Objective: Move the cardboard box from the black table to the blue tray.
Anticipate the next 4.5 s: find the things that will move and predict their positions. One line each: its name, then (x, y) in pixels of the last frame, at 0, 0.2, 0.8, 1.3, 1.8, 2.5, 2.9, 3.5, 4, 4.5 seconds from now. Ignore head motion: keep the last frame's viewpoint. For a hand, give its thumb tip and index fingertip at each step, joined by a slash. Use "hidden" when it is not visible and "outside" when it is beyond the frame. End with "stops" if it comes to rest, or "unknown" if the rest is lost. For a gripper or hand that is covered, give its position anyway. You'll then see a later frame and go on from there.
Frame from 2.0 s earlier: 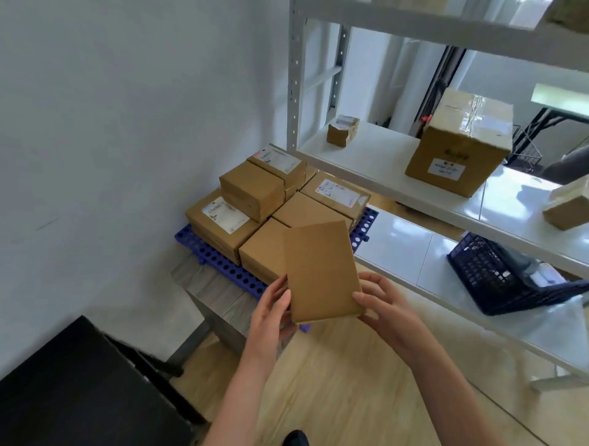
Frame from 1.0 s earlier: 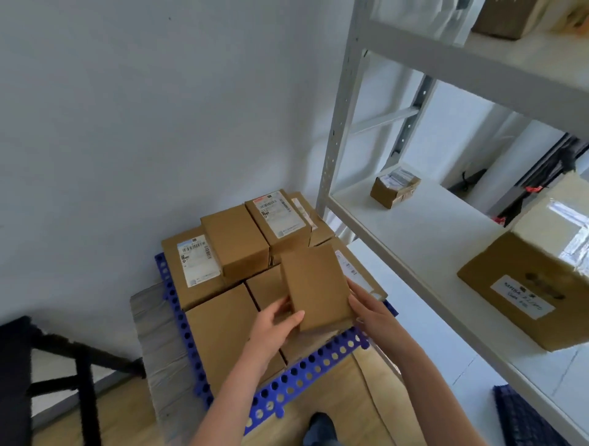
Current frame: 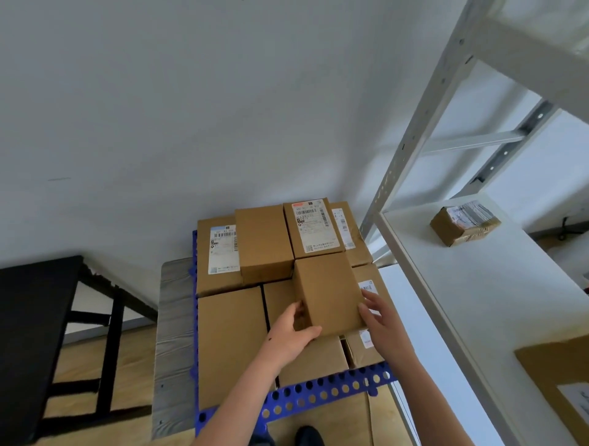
left hand: (322, 325)/(302, 296) (324, 326)/(303, 297) (326, 323)/(304, 293) (315, 316)/(303, 294) (264, 349)/(267, 343) outside outside outside outside outside
right hand: (361, 303)/(357, 288) (361, 301)/(359, 287) (361, 297)/(360, 284) (367, 288)/(371, 272) (337, 292)/(332, 266) (134, 416)/(108, 416) outside outside outside outside

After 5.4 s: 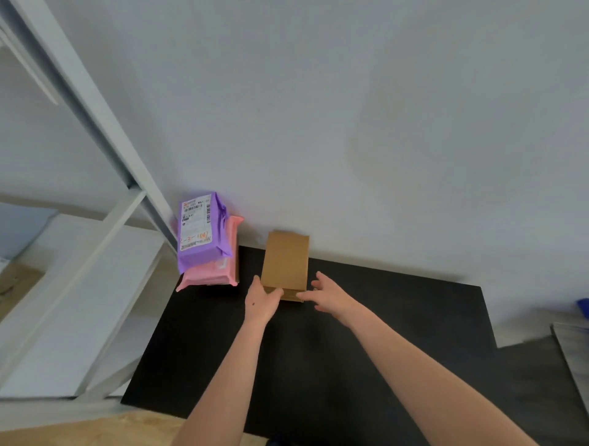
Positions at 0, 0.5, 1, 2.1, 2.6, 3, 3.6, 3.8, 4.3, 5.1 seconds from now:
cardboard box with side label: (285, 264) (306, 275) (316, 290) (556, 442) outside outside outside outside outside outside
left hand: (281, 291)/(255, 276) (291, 288)/(286, 282) (319, 328)/(289, 294) outside outside outside outside outside outside outside
right hand: (293, 295)/(318, 272) (304, 299)/(332, 290) (319, 321)/(342, 315) outside outside outside outside outside outside outside

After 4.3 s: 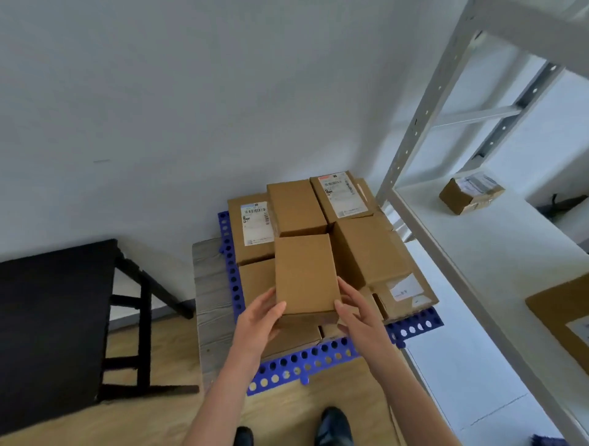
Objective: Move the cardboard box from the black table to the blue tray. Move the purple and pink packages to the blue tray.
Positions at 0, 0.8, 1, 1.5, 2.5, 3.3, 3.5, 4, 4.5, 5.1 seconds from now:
cardboard box with side label: (306, 277) (295, 278) (297, 272) (299, 266) (298, 262) (319, 250) (319, 250) (319, 250) hidden hidden
left hand: (288, 305)/(278, 287) (331, 307)/(283, 272) (328, 301)/(302, 271) (322, 297)/(300, 269) (319, 288)/(301, 268) (133, 416)/(110, 394) outside outside outside outside
right hand: (334, 301)/(337, 276) (351, 289)/(342, 264) (358, 262)/(352, 239) (353, 272)/(366, 238) (358, 267)/(355, 242) (212, 339)/(189, 324) (103, 390)/(71, 367) outside outside outside

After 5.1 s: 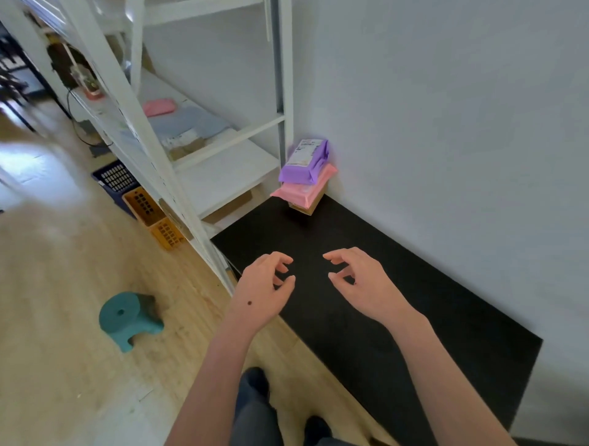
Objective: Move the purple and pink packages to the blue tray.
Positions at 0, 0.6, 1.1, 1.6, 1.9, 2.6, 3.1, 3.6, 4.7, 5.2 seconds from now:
purple package: (305, 161) (305, 161) (308, 159) (311, 164) (313, 153) (324, 134) (336, 169) (343, 208) outside outside
left hand: (294, 275)/(293, 256) (265, 191)/(271, 182) (292, 167)/(293, 161) (290, 161)/(294, 161) (291, 150)/(292, 143) (288, 138)/(289, 118) (292, 167)/(307, 156) (295, 207)/(312, 187) outside outside
right hand: (328, 275)/(321, 254) (282, 199)/(283, 184) (298, 169)/(311, 164) (303, 170)/(310, 168) (305, 161)/(316, 160) (312, 145)/(327, 138) (314, 181)/(338, 174) (317, 228)/(347, 221) outside unknown

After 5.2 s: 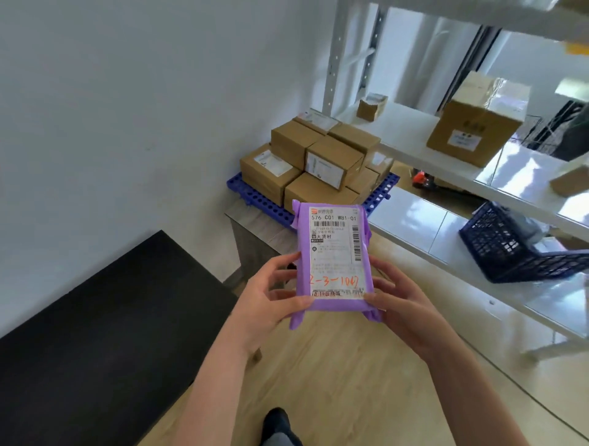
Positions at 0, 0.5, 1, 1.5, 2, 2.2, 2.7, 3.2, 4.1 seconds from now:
purple package: (333, 257) (355, 205) (383, 154) (380, 127) (356, 99) (349, 103) (341, 109) (336, 117) (332, 120)
left hand: (315, 302)/(303, 256) (345, 235)/(331, 206) (383, 178)/(365, 160) (382, 147)/(366, 132) (358, 115)/(343, 104) (351, 116)/(337, 105) (344, 117)/(335, 112) (341, 122)/(330, 124) (329, 139)/(299, 142)
right hand: (361, 300)/(357, 261) (377, 236)/(372, 210) (404, 171)/(399, 148) (403, 140)/(392, 124) (376, 108)/(365, 96) (366, 114)/(358, 98) (354, 112)/(347, 102) (349, 116)/(341, 114) (348, 120)/(339, 122)

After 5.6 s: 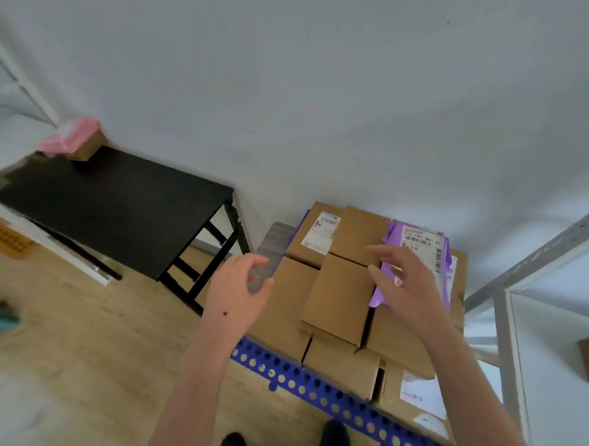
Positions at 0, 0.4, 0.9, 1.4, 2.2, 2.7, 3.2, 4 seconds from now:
left hand: (271, 278)/(267, 257) (125, 292)/(124, 277) (15, 298)/(13, 286) outside outside outside outside (40, 130)/(44, 133)
right hand: (369, 267)/(366, 248) (210, 269)/(201, 253) (92, 268)/(83, 257) (35, 206)/(25, 197) (7, 169)/(1, 161) outside (7, 136)/(2, 128) (36, 131)/(43, 129)

